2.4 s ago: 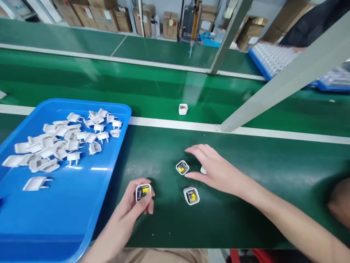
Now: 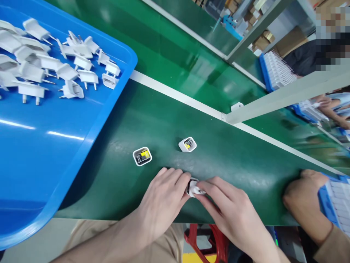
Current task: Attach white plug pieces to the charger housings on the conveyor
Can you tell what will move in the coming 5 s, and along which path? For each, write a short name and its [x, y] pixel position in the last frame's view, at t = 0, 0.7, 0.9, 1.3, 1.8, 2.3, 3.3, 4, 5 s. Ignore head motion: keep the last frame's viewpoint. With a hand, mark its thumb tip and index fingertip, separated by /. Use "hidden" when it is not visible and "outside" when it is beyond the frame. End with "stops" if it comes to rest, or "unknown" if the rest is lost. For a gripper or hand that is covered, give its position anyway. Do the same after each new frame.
white charger housing with circuit board: [188, 145] [188, 145] [188, 145] [187, 145] [182, 170] [185, 167] [188, 181] [183, 185] [199, 174]
white charger housing with circuit board: [191, 187] [190, 186] [193, 181] [272, 166] hidden hidden hidden hidden hidden
white charger housing with circuit board: [237, 107] [237, 107] [237, 107] [237, 107] [227, 128] [217, 149] [209, 143] stops
white two-pin plug piece: [196, 189] [192, 187] [197, 182] [283, 167] hidden hidden hidden hidden hidden
white two-pin plug piece: outside outside outside outside outside outside [220, 179] [187, 186] [207, 177]
left hand: [187, 186]/[187, 186] [185, 187]/[188, 185] [188, 192]/[191, 177] [188, 159]/[198, 144] [183, 195]/[185, 169] outside [187, 185]/[192, 170] [179, 187]/[185, 179] [186, 199]/[184, 181]
right hand: [198, 192]/[193, 190] [199, 188]/[190, 190] [207, 182]/[202, 185] [289, 155]/[288, 162] unknown

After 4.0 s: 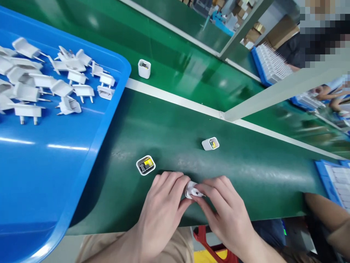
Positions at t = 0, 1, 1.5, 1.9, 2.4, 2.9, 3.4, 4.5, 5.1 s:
white charger housing with circuit board: [189, 190] [203, 177] [245, 164] [292, 149] [292, 149] [292, 149] hidden hidden hidden
white charger housing with circuit board: [211, 144] [211, 144] [211, 144] [205, 151] [202, 174] [195, 181] [189, 180] [224, 157] [254, 157]
white charger housing with circuit board: [144, 69] [144, 69] [144, 69] [144, 69] [144, 69] [144, 69] [144, 69] [144, 69] [178, 123]
white two-pin plug piece: [194, 191] [212, 179] [255, 165] [308, 149] [308, 149] hidden hidden hidden hidden
white two-pin plug piece: hidden hidden hidden hidden [202, 191] [214, 178] [205, 180] [233, 158] [256, 158]
left hand: [185, 192]/[191, 183] [194, 205]/[190, 186] unknown
right hand: [198, 192]/[194, 190] [208, 184]/[202, 189] unknown

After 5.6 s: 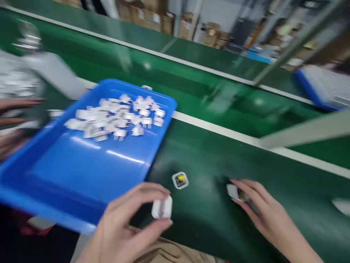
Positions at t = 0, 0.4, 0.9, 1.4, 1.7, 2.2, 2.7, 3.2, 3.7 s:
white charger housing with circuit board: [236, 192] [248, 197] [249, 204] [245, 208] [218, 208] [217, 205] [220, 205] [220, 212] [219, 212]
white two-pin plug piece: [349, 212] outside outside outside outside outside hidden hidden hidden
white two-pin plug piece: [162, 207] [258, 235] [273, 213] [264, 217] [260, 213] [222, 211] [225, 212] [222, 215] [222, 212]
left hand: [163, 206]/[163, 194] [266, 250]/[254, 222] [231, 201]/[247, 200] [237, 209]/[241, 198] [213, 208]/[221, 202] [215, 213]/[218, 194] [210, 209]/[217, 197] [214, 211]/[221, 209] [211, 209]/[218, 211]
right hand: [242, 205]/[235, 185] [261, 248]/[256, 230] [273, 221]/[276, 209] [264, 219]/[262, 210] [257, 220]/[251, 202] [229, 215]/[219, 208] [225, 211]/[223, 211] [229, 218]/[223, 214] [229, 215]/[222, 218]

